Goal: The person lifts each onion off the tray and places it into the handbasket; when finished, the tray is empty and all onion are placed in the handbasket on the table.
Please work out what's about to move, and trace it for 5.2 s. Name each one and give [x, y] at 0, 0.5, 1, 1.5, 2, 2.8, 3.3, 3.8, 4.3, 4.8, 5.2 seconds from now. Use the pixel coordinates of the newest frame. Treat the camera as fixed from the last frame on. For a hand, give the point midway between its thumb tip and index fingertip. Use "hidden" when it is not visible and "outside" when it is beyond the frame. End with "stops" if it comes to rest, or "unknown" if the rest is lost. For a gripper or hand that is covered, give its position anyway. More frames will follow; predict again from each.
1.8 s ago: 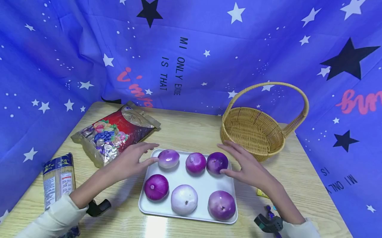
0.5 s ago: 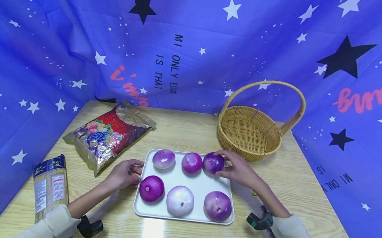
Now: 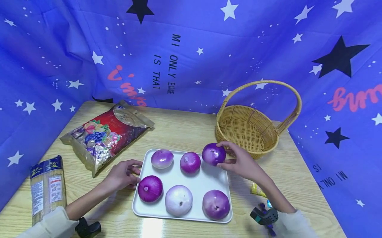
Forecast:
dark purple onion: [214, 154] [234, 129] [247, 114] [246, 116] [243, 119] stops
right hand: [223, 155] [244, 130] [254, 114] [253, 116] [248, 117] [254, 117] [240, 118] [214, 138] [200, 156] [198, 159] [202, 157]

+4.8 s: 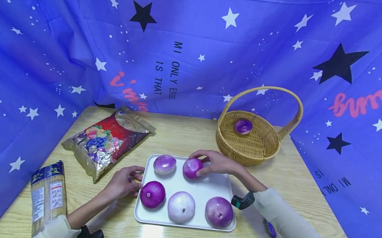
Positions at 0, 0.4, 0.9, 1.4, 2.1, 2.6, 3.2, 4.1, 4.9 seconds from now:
small magenta onion: [193, 169] [196, 165] [210, 147] [231, 130] stops
right hand: [200, 164] [203, 162] [219, 144] [239, 128] [235, 130] [235, 129] [245, 131] [231, 176] [225, 203]

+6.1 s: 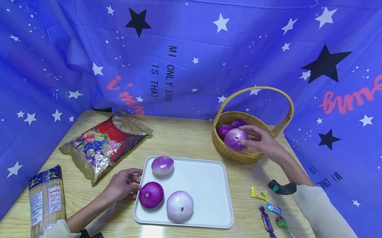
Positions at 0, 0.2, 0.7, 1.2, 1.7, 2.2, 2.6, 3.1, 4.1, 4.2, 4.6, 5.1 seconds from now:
large light purple onion: [236, 139] [242, 134] [251, 133] [252, 137] stops
white onion: [180, 206] [180, 206] [180, 206] [180, 206] [180, 206] [180, 206] [180, 206] [180, 206] [179, 206] [180, 203] [192, 177] [226, 137]
right hand: [246, 136] [251, 130] [258, 129] [259, 131] [261, 131] [244, 133] [223, 146] [197, 173] [186, 197] [187, 194] [201, 169] [234, 133]

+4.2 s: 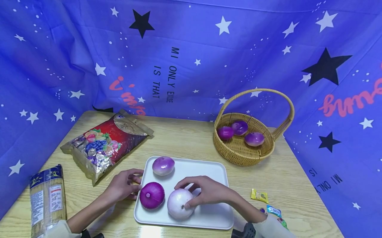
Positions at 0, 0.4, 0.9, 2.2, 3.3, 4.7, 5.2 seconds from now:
white onion: [181, 204] [193, 178] [227, 138] [233, 145] stops
oval lilac onion: [163, 166] [163, 166] [163, 166] [163, 166] [163, 166] [163, 166] [175, 156]
right hand: [188, 194] [202, 169] [235, 134] [244, 138] [201, 141] [171, 163] [184, 155]

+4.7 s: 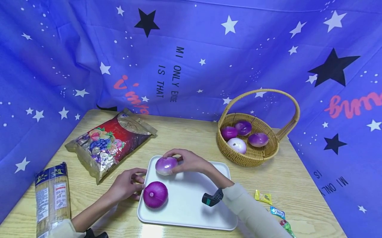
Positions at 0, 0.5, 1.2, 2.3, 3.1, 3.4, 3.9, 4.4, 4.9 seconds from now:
oval lilac onion: [167, 165] [179, 156] [226, 138] [257, 147] [256, 153] stops
right hand: [174, 163] [187, 155] [235, 138] [260, 145] [256, 145] [241, 142] [197, 161] [168, 188] [164, 194]

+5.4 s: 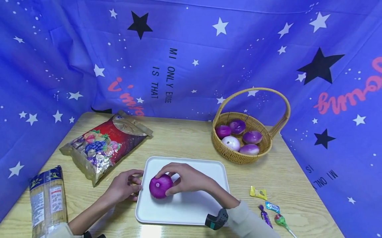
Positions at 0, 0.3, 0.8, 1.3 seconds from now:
large magenta onion: [161, 186] [177, 169] [216, 139] [239, 128]
right hand: [169, 183] [186, 167] [224, 138] [246, 126]

